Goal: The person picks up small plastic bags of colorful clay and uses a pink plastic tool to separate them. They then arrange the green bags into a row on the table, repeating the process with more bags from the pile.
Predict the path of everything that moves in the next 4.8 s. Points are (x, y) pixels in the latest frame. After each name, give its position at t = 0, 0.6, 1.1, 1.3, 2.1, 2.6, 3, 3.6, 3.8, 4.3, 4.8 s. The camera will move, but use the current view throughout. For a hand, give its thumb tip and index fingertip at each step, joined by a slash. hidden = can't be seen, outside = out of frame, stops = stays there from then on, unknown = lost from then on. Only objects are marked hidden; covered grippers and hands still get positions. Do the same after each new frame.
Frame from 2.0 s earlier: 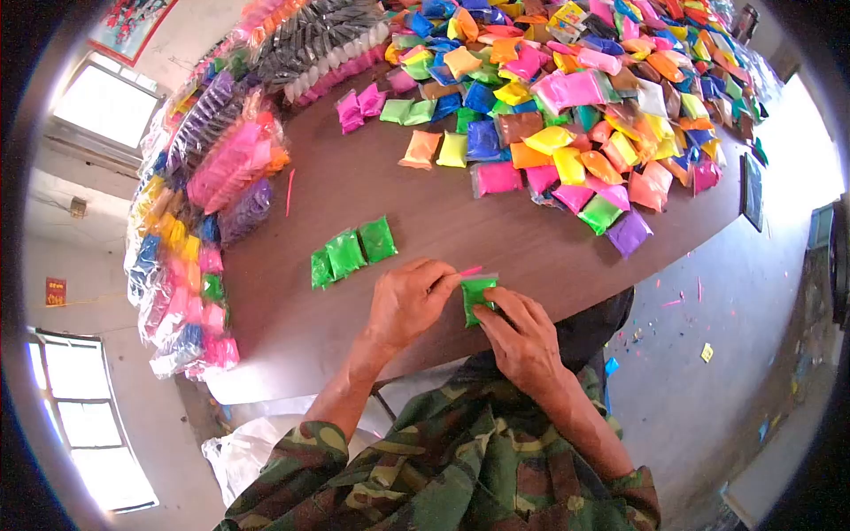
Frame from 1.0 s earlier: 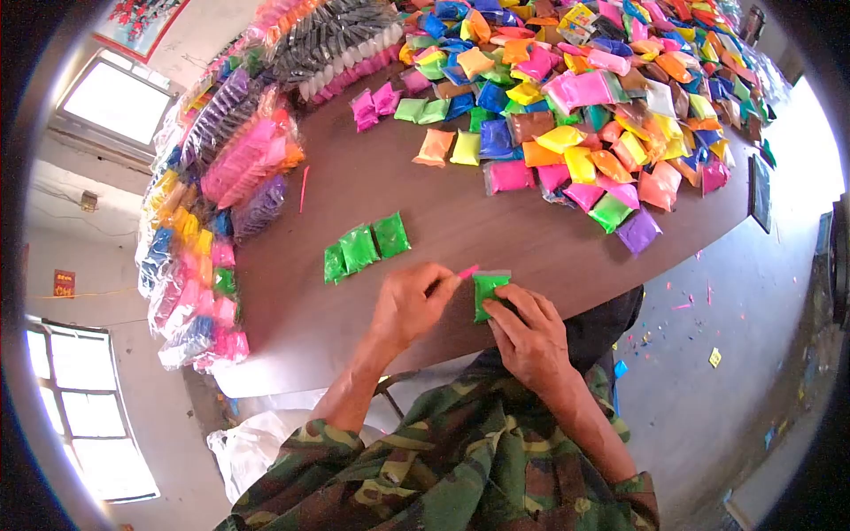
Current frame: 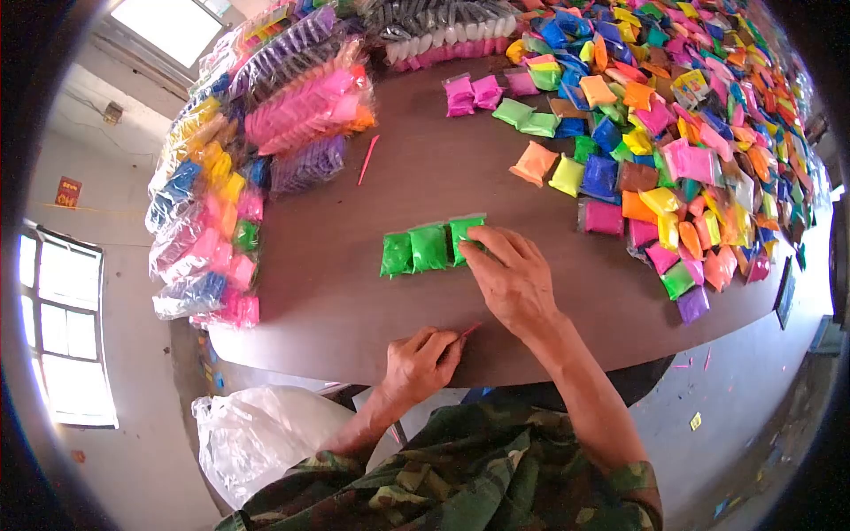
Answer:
green clay bag: (586, 149) (586, 149) (586, 149) (586, 149) (582, 143) (582, 214) (562, 285) (572, 309) (571, 308) stops
dark blue clay bag: (599, 177) (599, 177) (599, 177) (599, 177) (608, 213) (613, 239) (583, 246) stops
right hand: (478, 268)/(467, 247) (477, 265)/(467, 247) (473, 271)/(462, 246) (474, 267)/(469, 242) (575, 146)/(592, 144) (587, 233)/(599, 216) (569, 310)/(577, 290) (552, 353)/(572, 307) (549, 351)/(572, 305) stops

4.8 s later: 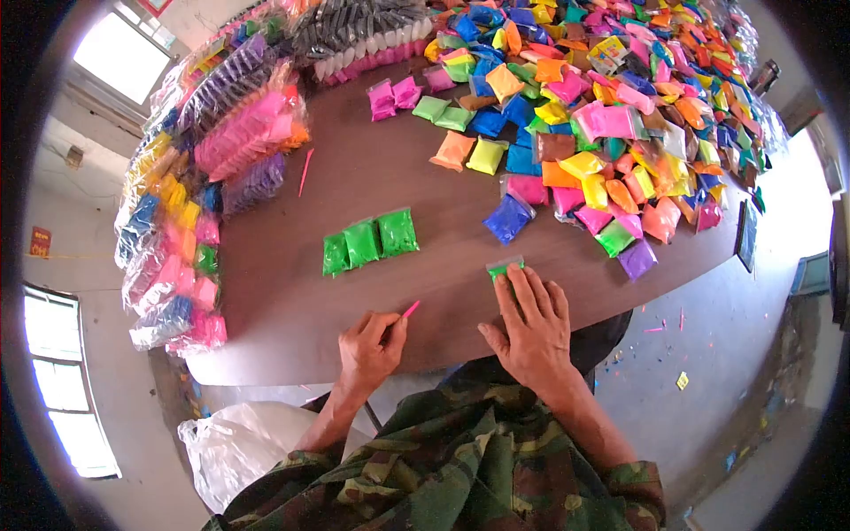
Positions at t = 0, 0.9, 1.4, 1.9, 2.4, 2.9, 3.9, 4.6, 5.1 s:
pink plastic tool: (410, 309) (509, 275) (509, 260) (489, 277) (492, 307) (473, 299) (478, 321) (486, 292) (466, 287)
green clay bag: (505, 273) (515, 297) (518, 295) (513, 303) (508, 300) stops
left hand: (401, 319)/(396, 320) (501, 278)/(489, 276) (502, 266)/(489, 267) (476, 286)/(466, 286) (482, 316)/(472, 318) (468, 310)/(459, 312) (464, 331)/(462, 331) (474, 300)/(467, 299) (457, 296)/(449, 296)
right hand: (486, 328)/(502, 279) (500, 324)/(504, 291) (498, 330)/(507, 293) (512, 334)/(515, 303) (498, 334)/(513, 302) (499, 340)/(515, 303) (510, 323)/(514, 299) (514, 323)/(513, 298) (505, 328)/(509, 304)

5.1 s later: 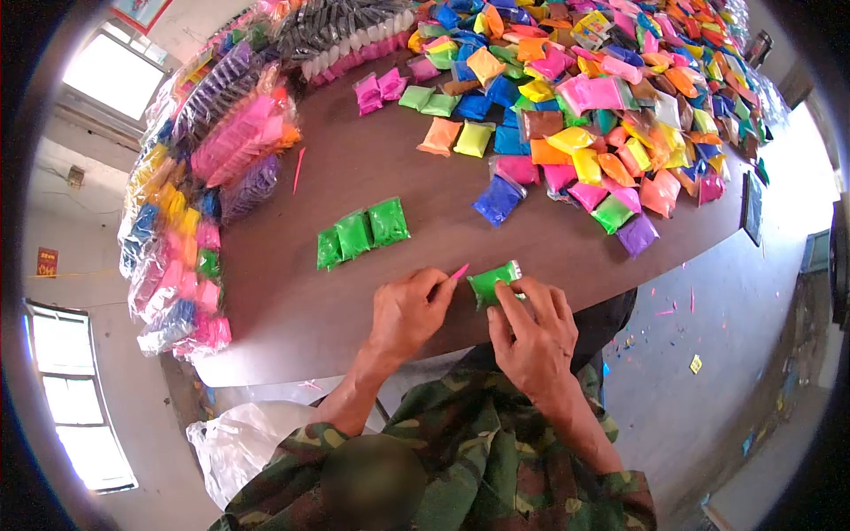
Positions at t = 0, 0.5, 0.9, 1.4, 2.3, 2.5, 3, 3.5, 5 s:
pink plastic tool: (460, 272) (439, 282) (427, 282) (382, 289) stops
green clay bag: (494, 284) (495, 282) (492, 282) (507, 278) (420, 210) stops
dark blue clay bag: (498, 200) (498, 200) (498, 200) (498, 200) (502, 187) (530, 192) hidden hidden (555, 201)
left hand: (450, 282)/(442, 282) (431, 292)/(423, 293) (420, 294)/(411, 294) (377, 302)/(371, 302) stops
right hand: (499, 312)/(502, 287) (477, 331)/(484, 289) (480, 320)/(486, 288) (496, 305)/(497, 281) (462, 224)/(451, 204) (506, 228)/(496, 209) (510, 209)/(505, 186) (506, 192)/(502, 172) (530, 33)/(532, 18)

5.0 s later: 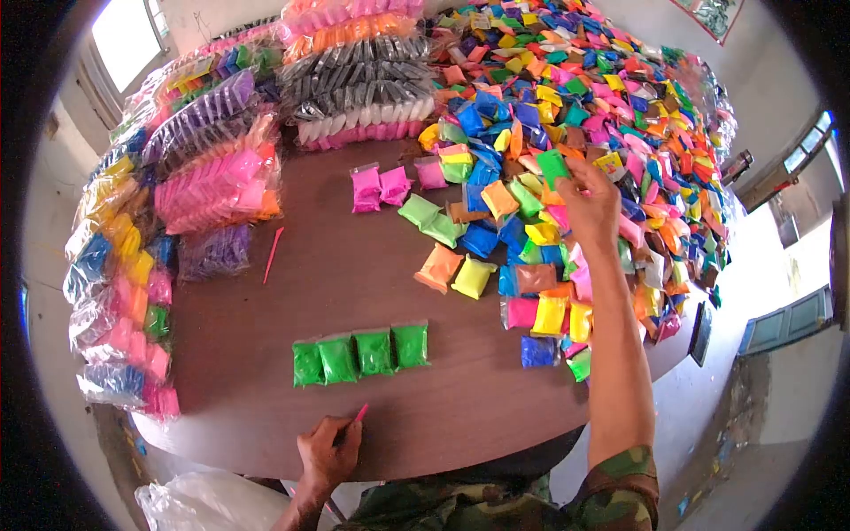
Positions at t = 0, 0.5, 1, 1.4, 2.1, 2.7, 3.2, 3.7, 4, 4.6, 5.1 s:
pink plastic tool: (361, 413) (360, 413) (361, 409) (361, 408) (362, 412) (432, 421) (488, 392) (506, 396) (483, 396) (486, 409) (484, 404)
green clay bag: (552, 167) (474, 380) (489, 398) (492, 392) (493, 396) (491, 416) stops
left hand: (356, 424)/(349, 425) (356, 420)/(350, 422) (356, 419)/(350, 420) (357, 419)/(350, 419) (358, 420)/(351, 422) (424, 432)/(419, 426) (476, 395)/(474, 389) (492, 399)/(489, 395) (472, 404)/(470, 400) (472, 414)/(468, 411) (475, 407)/(472, 404)
right hand: (559, 179)/(564, 160) (497, 386)/(489, 377) (512, 413)/(503, 398) (469, 435)/(490, 396) (488, 422)/(490, 400) (500, 437)/(492, 422) (499, 441)/(494, 423) stops

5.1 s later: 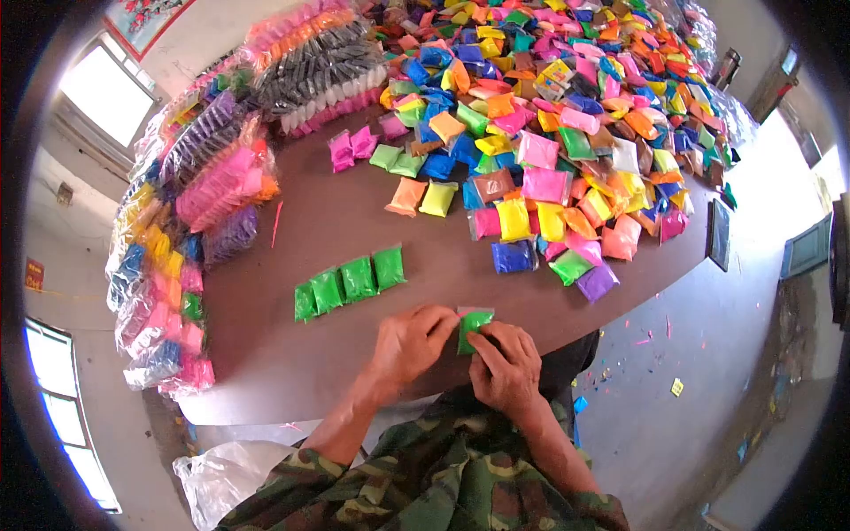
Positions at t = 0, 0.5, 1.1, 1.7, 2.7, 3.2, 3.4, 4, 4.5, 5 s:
pink plastic tool: (461, 315) (470, 310) (482, 304) (455, 335) (447, 343) (395, 340) stops
green clay bag: (473, 329) (472, 331) (473, 330) (475, 326) (470, 327) (466, 326) (472, 320) (470, 320) (478, 320) (455, 310)
left hand: (452, 319)/(450, 316) (464, 317)/(461, 313) (469, 308)/(464, 306) (445, 343)/(441, 340) (442, 351)/(436, 351) (389, 351)/(385, 351) stops
right hand: (481, 354)/(474, 335) (480, 354)/(476, 336) (479, 354)/(476, 338) (473, 351)/(475, 334) (476, 343)/(476, 328) (467, 351)/(472, 324) (452, 370)/(454, 339) (450, 368)/(454, 334) (461, 360)/(466, 328) (452, 337)/(446, 317)

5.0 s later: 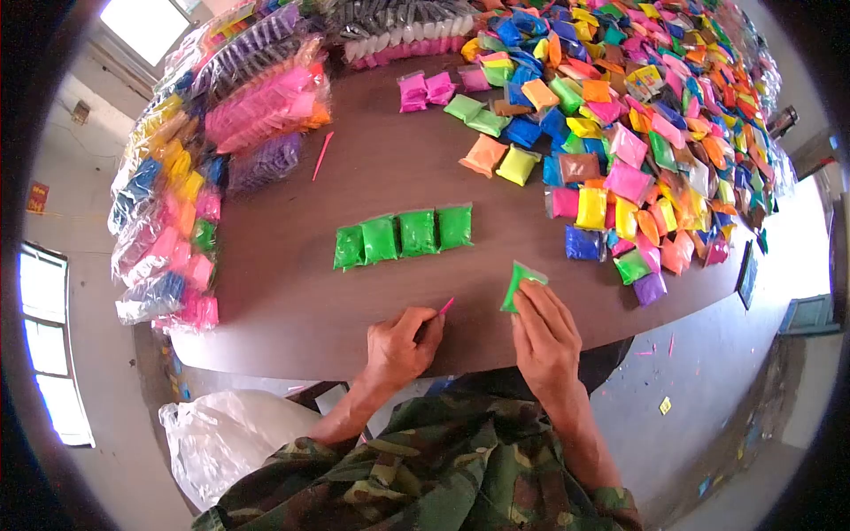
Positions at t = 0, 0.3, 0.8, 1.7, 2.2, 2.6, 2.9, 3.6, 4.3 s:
green clay bag: (523, 287) (465, 228) (454, 224) stops
pale orange clay bag: (539, 94) (539, 94) (539, 94) (539, 94) (539, 94) (539, 94) (539, 94) (590, 70) hidden
right hand: (517, 316)/(518, 294) (471, 260)/(461, 235) (462, 255)/(448, 232) (506, 211)/(502, 190) (622, 149)/(618, 138) (621, 154)/(631, 146) (572, 129)/(575, 111) (602, 83)/(608, 78) (614, 111)/(614, 97)

